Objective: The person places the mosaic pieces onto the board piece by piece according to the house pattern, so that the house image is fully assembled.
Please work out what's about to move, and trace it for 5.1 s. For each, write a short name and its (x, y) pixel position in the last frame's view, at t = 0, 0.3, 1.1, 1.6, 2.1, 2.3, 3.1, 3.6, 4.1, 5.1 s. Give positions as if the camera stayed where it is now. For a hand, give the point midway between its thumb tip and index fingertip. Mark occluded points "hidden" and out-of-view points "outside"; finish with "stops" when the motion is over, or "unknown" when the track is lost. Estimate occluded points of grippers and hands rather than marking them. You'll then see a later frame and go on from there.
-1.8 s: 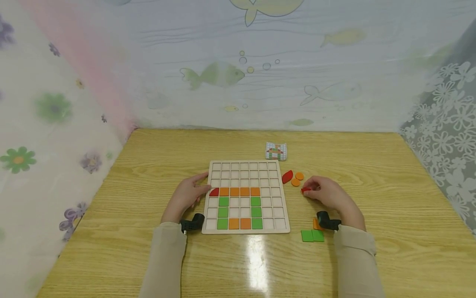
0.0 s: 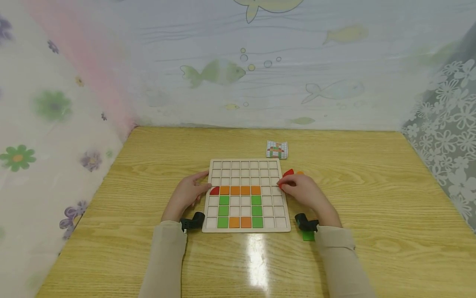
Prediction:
red quarter-circle tile: (281, 185) (275, 189) (265, 192) stops
right hand: (277, 185) (272, 187) (263, 188) (263, 188) (263, 189) (264, 189) (267, 184) (282, 177) (296, 174) (302, 209)

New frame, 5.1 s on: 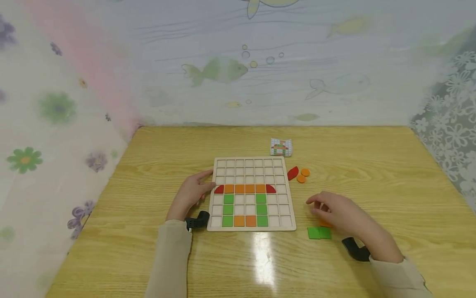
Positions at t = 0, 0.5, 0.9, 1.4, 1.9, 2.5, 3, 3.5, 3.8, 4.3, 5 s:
green square tile: (314, 233) (314, 233) (311, 233) (307, 217) (304, 217) (299, 214) (286, 199) (274, 189) (263, 188) (250, 184) (240, 179)
green square tile: (325, 233) (325, 233) (322, 232) (318, 220) stops
right hand: (307, 208) (315, 237) (310, 234) (306, 219) (303, 217) (295, 213) (282, 199) (269, 188) (260, 186) (247, 181) (238, 175)

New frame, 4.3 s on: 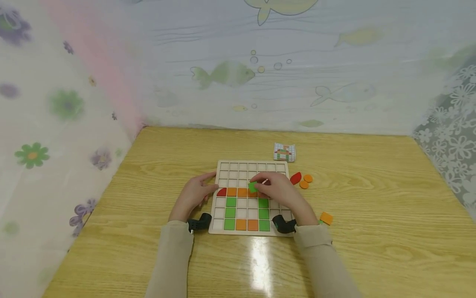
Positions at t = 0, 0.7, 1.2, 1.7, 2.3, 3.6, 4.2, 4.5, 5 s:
green square tile: (253, 187) (243, 182) stops
right hand: (250, 185) (241, 178) (241, 179) (240, 181) (240, 183) (253, 182) (270, 192) (281, 196) (297, 202)

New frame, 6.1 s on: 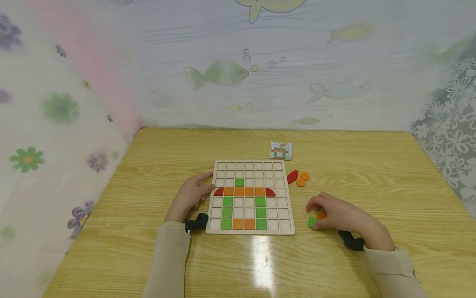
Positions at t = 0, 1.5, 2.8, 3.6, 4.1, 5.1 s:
green square tile: (313, 222) (307, 212) (300, 194) (275, 191) (273, 182) (257, 175)
right hand: (307, 219) (305, 211) (292, 195) (274, 191) (271, 181) (253, 175)

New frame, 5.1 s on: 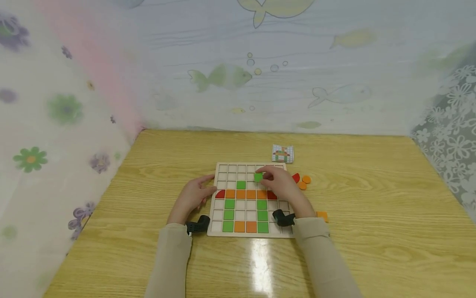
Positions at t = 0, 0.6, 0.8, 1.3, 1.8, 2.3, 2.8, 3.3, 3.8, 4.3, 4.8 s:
green square tile: (259, 177) (251, 183) stops
right hand: (255, 177) (249, 182) (249, 183) (251, 184) (250, 183) (263, 177) (280, 168) (291, 168) (296, 172) (294, 177) (295, 178)

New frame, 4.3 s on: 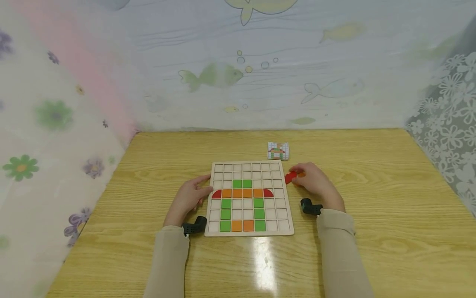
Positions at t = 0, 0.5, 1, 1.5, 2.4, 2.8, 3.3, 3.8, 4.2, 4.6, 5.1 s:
red quarter-circle tile: (293, 175) (294, 175) (295, 175) (296, 170) (274, 173) (266, 178) (259, 182) stops
right hand: (289, 174) (290, 176) (291, 174) (291, 171) (270, 172) (264, 176) (257, 180) (254, 181) (254, 181) (254, 178) (263, 174)

